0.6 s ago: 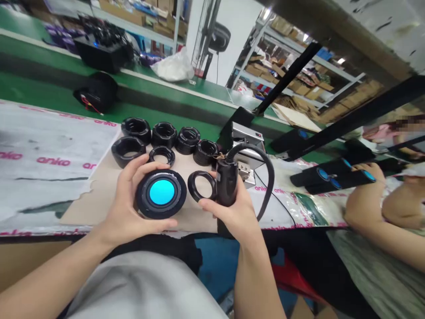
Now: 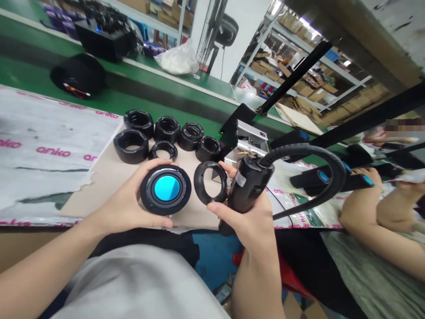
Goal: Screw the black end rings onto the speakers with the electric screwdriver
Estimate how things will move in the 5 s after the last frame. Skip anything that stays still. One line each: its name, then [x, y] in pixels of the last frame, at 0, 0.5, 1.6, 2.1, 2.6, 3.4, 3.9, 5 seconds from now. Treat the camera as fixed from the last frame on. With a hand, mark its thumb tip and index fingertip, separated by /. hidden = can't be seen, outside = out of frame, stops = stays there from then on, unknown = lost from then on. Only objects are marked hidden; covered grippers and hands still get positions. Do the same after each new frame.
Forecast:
black electric screwdriver: [244, 191] [242, 193] [194, 200] [182, 201] [220, 169] [193, 174] [192, 178] [198, 159]
black cylindrical speaker with blue end: [166, 189] [167, 189] [135, 172] [134, 173] [162, 174] [138, 176] [120, 177] [170, 177]
black plastic end ring: [211, 183] [213, 185] [174, 208] [175, 208] [199, 173] [176, 190] [182, 184] [172, 174]
left hand: [176, 222]/[170, 162] [173, 215]/[169, 157] [152, 196]/[125, 141] [154, 191]/[125, 143] [177, 191]/[161, 149] unknown
right hand: [204, 200]/[224, 165] [207, 198]/[226, 171] [184, 220]/[191, 196] [180, 219]/[181, 193] [192, 190]/[207, 163] [182, 196]/[185, 169] [181, 197]/[187, 174] [172, 198]/[181, 156]

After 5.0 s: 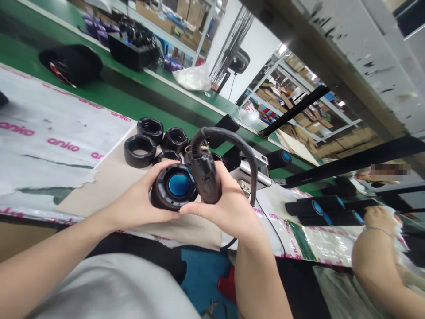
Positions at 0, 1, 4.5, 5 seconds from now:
black electric screwdriver: [205, 175] [404, 222] hidden hidden
black cylindrical speaker with blue end: [174, 188] [190, 190] [206, 190] [206, 191]
black plastic end ring: [178, 185] [193, 187] [209, 187] [209, 187]
left hand: [181, 209]/[178, 163] [197, 198]/[201, 167] [214, 210]/[214, 167] unknown
right hand: [175, 209]/[189, 169] [413, 204]/[352, 194] unknown

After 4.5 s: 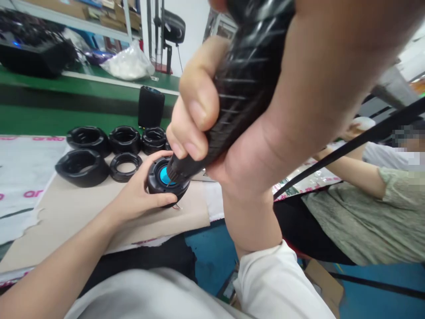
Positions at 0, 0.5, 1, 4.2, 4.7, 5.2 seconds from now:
black electric screwdriver: hidden hidden [296, 99] hidden hidden [153, 104]
black cylindrical speaker with blue end: [166, 179] [164, 178] [161, 177] hidden [21, 104] [21, 104]
black cylindrical speaker with blue end: [151, 107] [151, 107] [151, 107] [151, 107] [139, 85] [18, 191]

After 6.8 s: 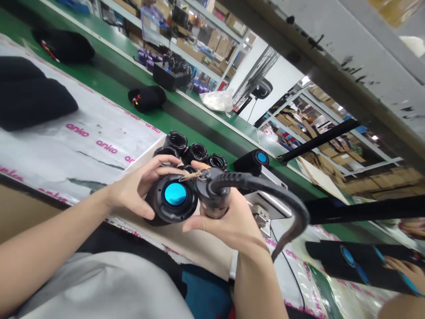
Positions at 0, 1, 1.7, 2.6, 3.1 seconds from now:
black electric screwdriver: [214, 195] [263, 195] [255, 200] [204, 198] [207, 201]
black cylindrical speaker with blue end: [171, 199] [167, 195] [163, 197] [169, 197] [178, 200]
black plastic end ring: [175, 197] [211, 188] [208, 193] [172, 196] [184, 199]
left hand: [157, 220]/[180, 163] [170, 218]/[180, 171] [160, 221]/[191, 182] [168, 225]/[184, 170] [166, 231]/[187, 174]
right hand: [176, 226]/[189, 168] [213, 210]/[241, 184] [215, 208]/[234, 189] [163, 221]/[185, 179] [165, 229]/[189, 182]

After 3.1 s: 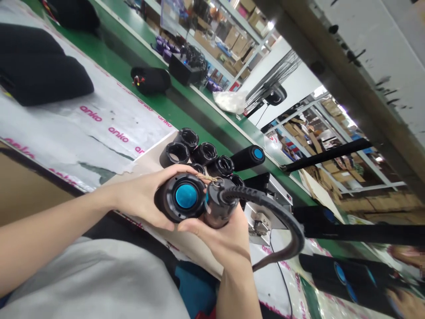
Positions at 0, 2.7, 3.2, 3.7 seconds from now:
black electric screwdriver: [218, 204] hidden hidden [404, 268]
black cylindrical speaker with blue end: [182, 197] [233, 228] [230, 227] [228, 226]
black plastic end ring: [185, 196] [235, 226] [231, 225] [230, 224]
left hand: [174, 228]/[199, 174] [234, 253]/[243, 209] [229, 250]/[240, 206] [227, 248]/[238, 205]

